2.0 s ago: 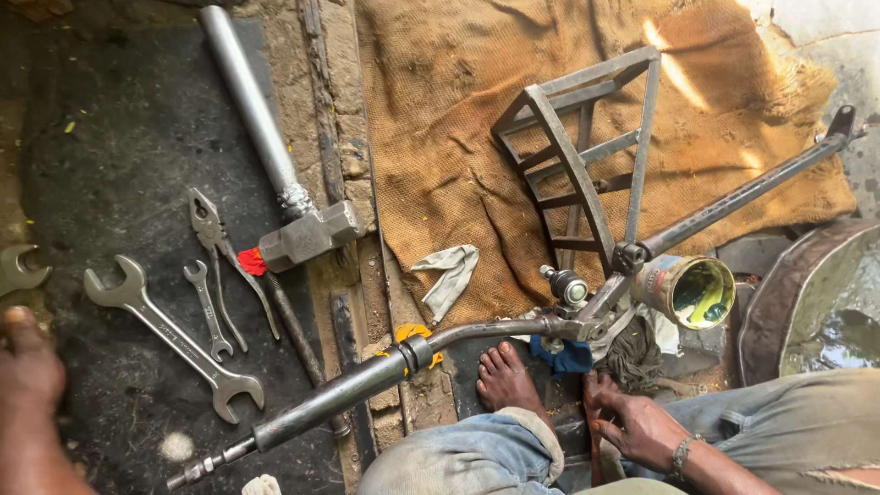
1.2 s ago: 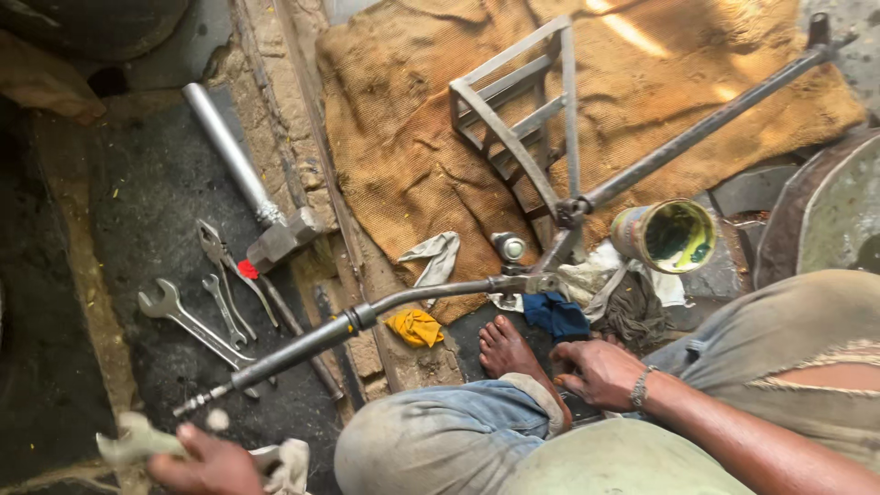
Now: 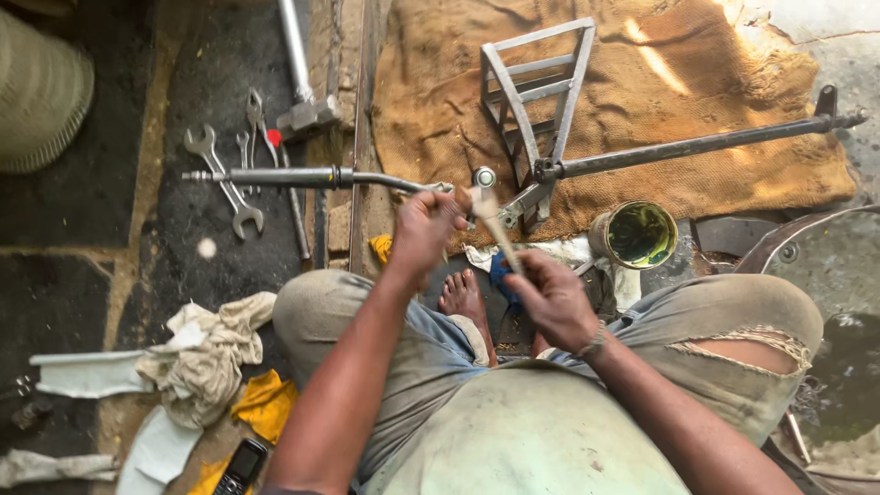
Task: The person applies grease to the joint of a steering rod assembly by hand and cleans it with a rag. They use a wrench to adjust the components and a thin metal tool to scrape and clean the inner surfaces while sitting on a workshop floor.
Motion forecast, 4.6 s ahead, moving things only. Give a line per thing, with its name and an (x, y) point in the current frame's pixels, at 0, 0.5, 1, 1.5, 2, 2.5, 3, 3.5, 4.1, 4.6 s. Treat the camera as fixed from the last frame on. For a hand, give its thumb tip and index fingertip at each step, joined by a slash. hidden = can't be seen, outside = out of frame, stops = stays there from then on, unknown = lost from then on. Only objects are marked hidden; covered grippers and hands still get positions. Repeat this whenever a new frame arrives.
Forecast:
large open-ended steel wrench: (506, 247) (561, 235) (527, 228) (496, 221) (537, 227) (536, 201) (453, 179) (458, 184) (555, 224) (579, 236)
left hand: (461, 199)/(459, 206) (416, 167)/(417, 181) (413, 159)/(418, 175) (412, 155)/(417, 171) (409, 154)/(415, 170) (413, 153)/(418, 166) (413, 152)/(420, 171) (414, 154)/(420, 170) (474, 185)/(469, 197) (443, 168)/(445, 185)
right hand: (512, 280)/(508, 265) (538, 245)/(540, 248) (518, 226)/(512, 224) (484, 228)/(477, 223) (543, 236)/(540, 224) (521, 203)/(515, 201) (428, 173)/(430, 179) (436, 178)/(436, 184) (556, 215)/(549, 214) (578, 226)/(566, 223)

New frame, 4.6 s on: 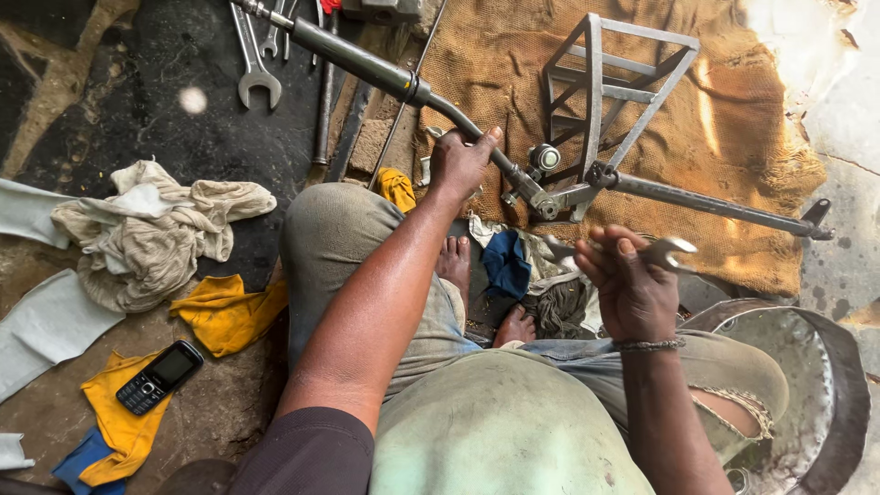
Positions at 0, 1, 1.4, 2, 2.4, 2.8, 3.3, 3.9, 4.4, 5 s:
large open-ended steel wrench: (619, 253) (578, 292) (574, 251) (546, 234) (542, 233) (541, 242) (545, 234) (536, 236) (545, 236) (544, 242)
left hand: (499, 132)/(489, 150) (546, 289)/(545, 278) (495, 176)/(479, 188) (470, 174)/(491, 194) (468, 171)/(486, 187) (473, 172)/(490, 192) (472, 171)/(488, 188) (476, 173)/(496, 194) stops
right hand: (629, 244)/(616, 237) (596, 303)/(588, 305) (587, 251)/(591, 272) (557, 245)/(556, 248) (556, 250)/(557, 253) (552, 248)/(552, 252) (559, 245)/(559, 250) (546, 244)/(545, 246) (554, 247)/(558, 255) (539, 251)/(554, 274)

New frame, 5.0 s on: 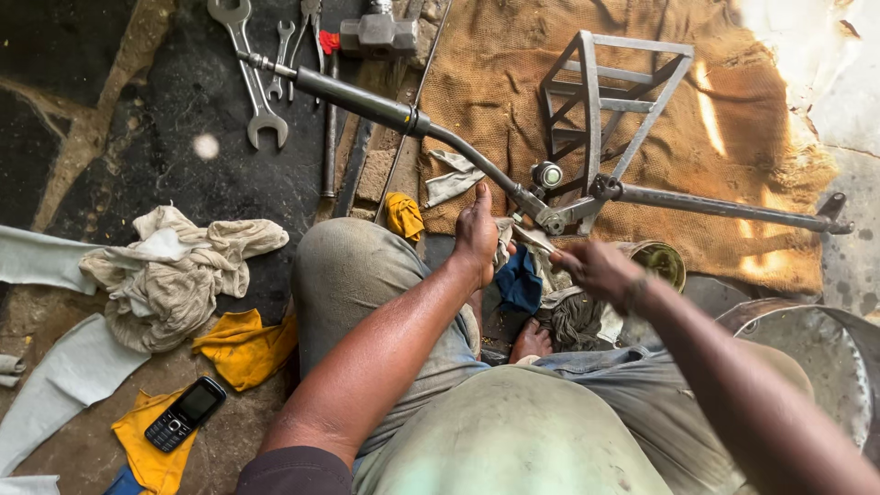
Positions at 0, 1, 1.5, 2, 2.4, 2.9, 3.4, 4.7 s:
large open-ended steel wrench: (553, 250) (537, 238) (555, 240) (526, 217) (538, 230) (558, 245) (547, 231) (525, 251)
small greasy off-white rag: (502, 241) (504, 243) (505, 242) (507, 240) (508, 244) (499, 242) (498, 242) (460, 268)
left hand: (476, 185)/(500, 207) (480, 188)/(505, 210) (479, 190)/(500, 207) (482, 192)/(505, 209) (481, 192)/(508, 212) (467, 192)/(497, 212) (466, 194)/(493, 215) (456, 215)/(480, 219)
right hand: (548, 260)/(566, 281) (546, 247)/(549, 251) (569, 238)/(573, 258) (548, 229)/(548, 224) (551, 235)/(558, 246) (565, 252)/(570, 259) (567, 229)/(571, 248) (537, 256)/(534, 257)

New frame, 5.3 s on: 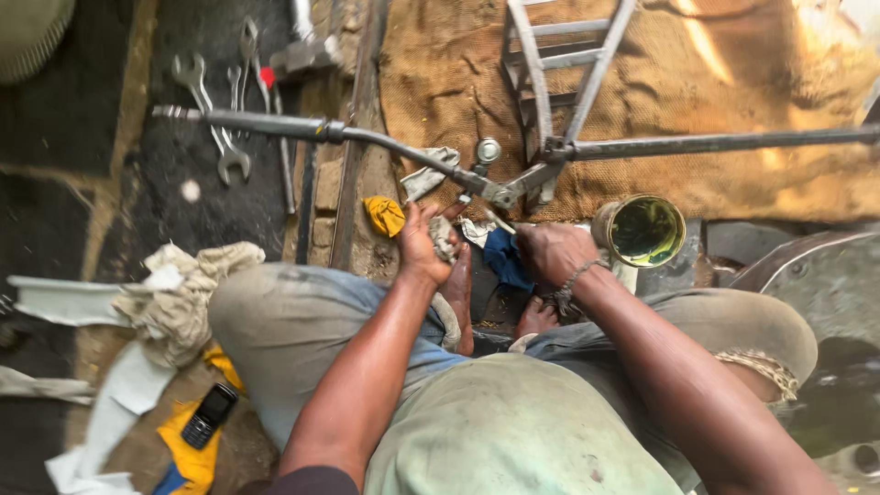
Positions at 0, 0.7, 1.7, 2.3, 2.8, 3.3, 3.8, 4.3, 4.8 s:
large open-ended steel wrench: (514, 231) (481, 206) (491, 181) (501, 192) (496, 183) (485, 185) (512, 179) (477, 182) (510, 183)
small greasy off-white rag: (443, 238) (459, 219) (467, 196) stops
left hand: (408, 203)/(436, 200) (410, 192)/(446, 199) (421, 172)/(444, 167) (422, 173)/(446, 167) (420, 170)/(447, 167) stops
right hand: (526, 240)/(528, 242) (485, 211)/(496, 218) (494, 180)/(517, 195) (505, 195)/(527, 209) (501, 184)/(519, 197) (488, 192)/(507, 199) (513, 193)/(526, 198) (482, 187)/(497, 193) (517, 191)/(531, 200)

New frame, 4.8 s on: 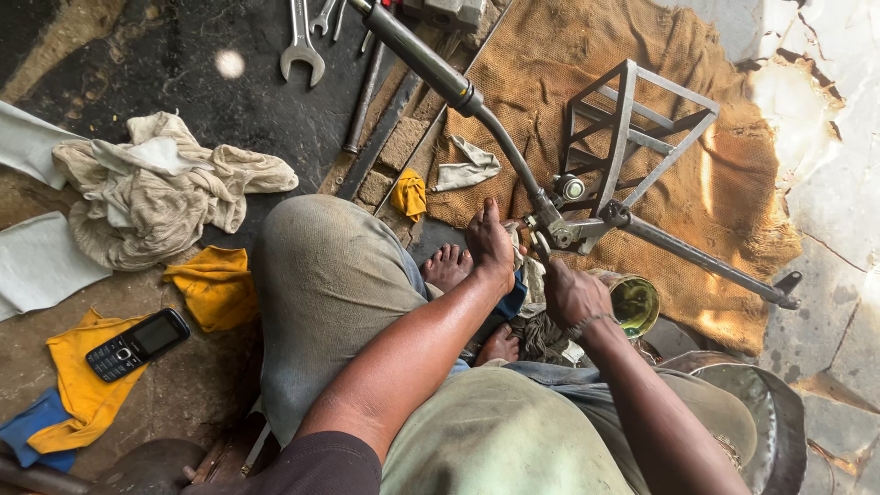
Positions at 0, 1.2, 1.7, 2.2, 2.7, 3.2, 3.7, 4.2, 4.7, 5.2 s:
large open-ended steel wrench: (547, 256) (549, 251) (540, 245) (552, 253) (547, 248) (546, 263) (539, 248) (550, 264) (541, 246) (567, 268)

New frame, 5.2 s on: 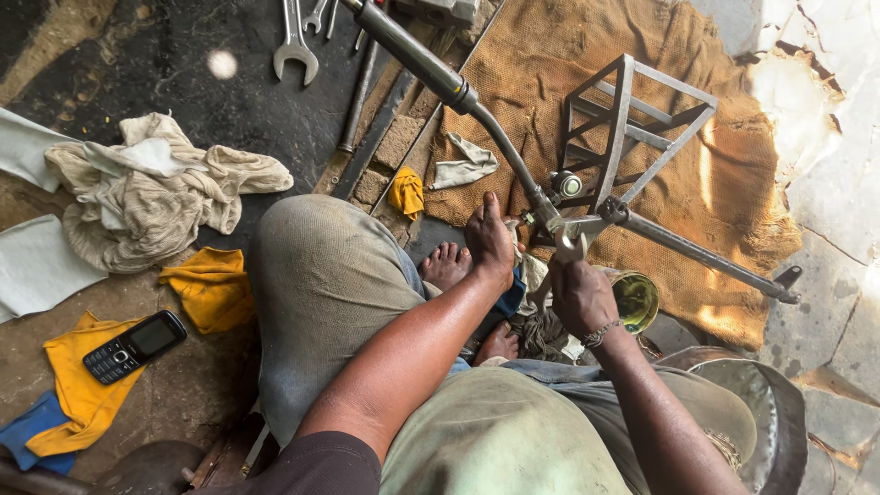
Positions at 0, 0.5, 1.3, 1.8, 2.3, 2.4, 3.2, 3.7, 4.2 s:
large open-ended steel wrench: (568, 264) (551, 245) (539, 253) (548, 240) (537, 241) (541, 249) (539, 244) (543, 254) (546, 235)
left hand: (486, 191)/(509, 212) (486, 190)/(508, 210) (486, 191)/(509, 210) (485, 191)/(509, 212) (485, 192)/(508, 213) (485, 191)/(509, 212) (485, 190)/(507, 213) (486, 189)/(508, 209) (514, 195)/(523, 217)
right hand: (554, 266)/(559, 268) (553, 257)/(560, 265) (535, 266)/(540, 268) (551, 253)/(558, 261) (532, 251)/(537, 255) (539, 261)/(544, 265) (534, 247)/(539, 265) (542, 261)/(547, 274) (555, 240)/(565, 259)

